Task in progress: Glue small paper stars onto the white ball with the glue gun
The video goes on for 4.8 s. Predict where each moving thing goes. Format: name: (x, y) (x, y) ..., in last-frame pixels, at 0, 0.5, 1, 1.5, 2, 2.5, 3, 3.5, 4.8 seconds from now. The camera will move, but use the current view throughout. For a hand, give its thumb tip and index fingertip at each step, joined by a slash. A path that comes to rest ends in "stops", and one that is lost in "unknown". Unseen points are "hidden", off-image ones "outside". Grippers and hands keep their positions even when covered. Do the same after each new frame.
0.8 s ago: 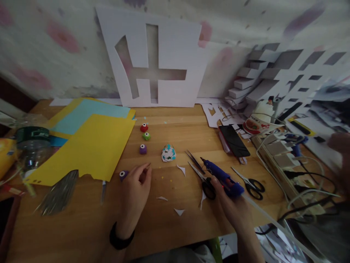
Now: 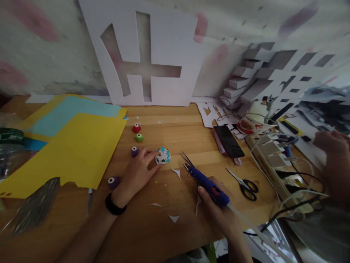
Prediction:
blue hot glue gun: (208, 186) (188, 185) (187, 180) (188, 179) (189, 180) (188, 179) (187, 178) (212, 177) (225, 167)
left hand: (158, 163)/(160, 154) (155, 161)/(160, 159) (158, 163)/(160, 147) (159, 162)/(161, 147) (157, 163)/(156, 153) (157, 162)/(157, 153) (157, 161)/(157, 154) (157, 162)/(157, 155) (149, 169)/(151, 170)
right hand: (198, 185)/(204, 193) (176, 185)/(183, 190) (174, 174)/(181, 183) (175, 173)/(179, 179) (174, 172)/(177, 176) (173, 173)/(177, 177) (171, 172)/(179, 181) (198, 166)/(195, 176) (187, 159)/(185, 159)

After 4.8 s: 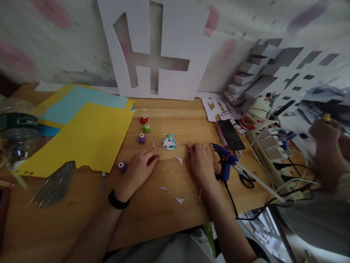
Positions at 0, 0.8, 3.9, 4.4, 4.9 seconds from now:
blue tweezers: (190, 148) (193, 148) hidden hidden (287, 125)

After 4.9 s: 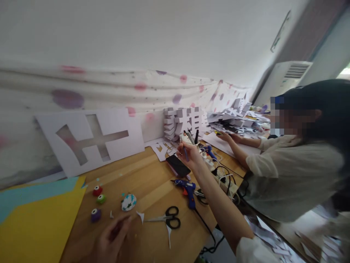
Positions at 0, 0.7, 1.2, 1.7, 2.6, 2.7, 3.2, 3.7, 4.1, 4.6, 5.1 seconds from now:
blue tweezers: (185, 152) (145, 206) (152, 190) (147, 188) (134, 209) (134, 209) (134, 209) stops
tiny yellow paper star: hidden (142, 185) (151, 181) (145, 184) (133, 205) (132, 206) (133, 205) (133, 206) (132, 206) (132, 206) hidden
left hand: (134, 216)/(132, 218) (134, 210)/(138, 213) unknown
right hand: (180, 141)/(182, 143) (145, 193)/(148, 200) (153, 188)/(154, 192) (148, 189)/(150, 191) (137, 206)/(138, 211) stops

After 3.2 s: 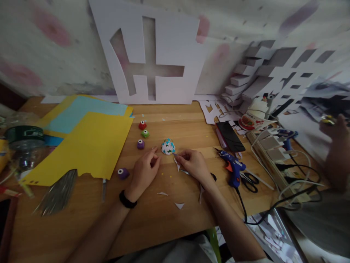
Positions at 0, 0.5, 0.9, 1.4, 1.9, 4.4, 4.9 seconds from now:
blue tweezers: (177, 159) (177, 158) (176, 158) (176, 158) (177, 156) (211, 162) (211, 162)
left hand: (158, 158)/(159, 161) (158, 158)/(160, 161) (158, 159)/(159, 162) (158, 158)/(158, 163) (156, 155)/(160, 154) (162, 173)/(160, 177) (179, 163)/(174, 164)
right hand: (176, 156)/(176, 160) (177, 157)/(176, 161) (176, 158)/(176, 162) (176, 157)/(176, 161) (177, 157)/(175, 160) (230, 227)/(220, 222) (180, 166)/(175, 163)

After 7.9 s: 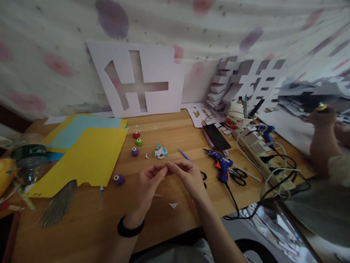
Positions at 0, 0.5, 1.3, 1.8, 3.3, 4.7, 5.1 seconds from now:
left hand: (169, 167)/(168, 167) (165, 165)/(166, 166) (151, 161)/(151, 162) (143, 160)/(144, 160) (178, 237)/(182, 222) (157, 215)/(157, 221) (160, 207)/(150, 204)
right hand: (167, 163)/(165, 167) (170, 159)/(169, 164) (217, 153)/(219, 161) (227, 158)/(227, 168) (157, 210)/(164, 210) (157, 213)/(148, 215) (172, 214)/(172, 201)

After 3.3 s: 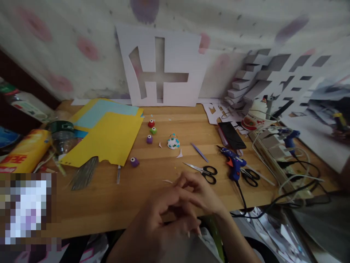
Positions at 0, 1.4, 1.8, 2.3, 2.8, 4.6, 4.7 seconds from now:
left hand: (196, 214)/(200, 203) (173, 195)/(175, 199) (177, 188)/(167, 185) (189, 193)/(175, 173) (222, 210)/(196, 177) (183, 215)/(182, 215) (183, 215)/(182, 216)
right hand: (174, 190)/(180, 193) (176, 192)/(166, 193) (188, 196)/(188, 186) (182, 207)/(186, 169) (203, 219)/(201, 203) (331, 236)/(319, 255) (329, 232)/(318, 253)

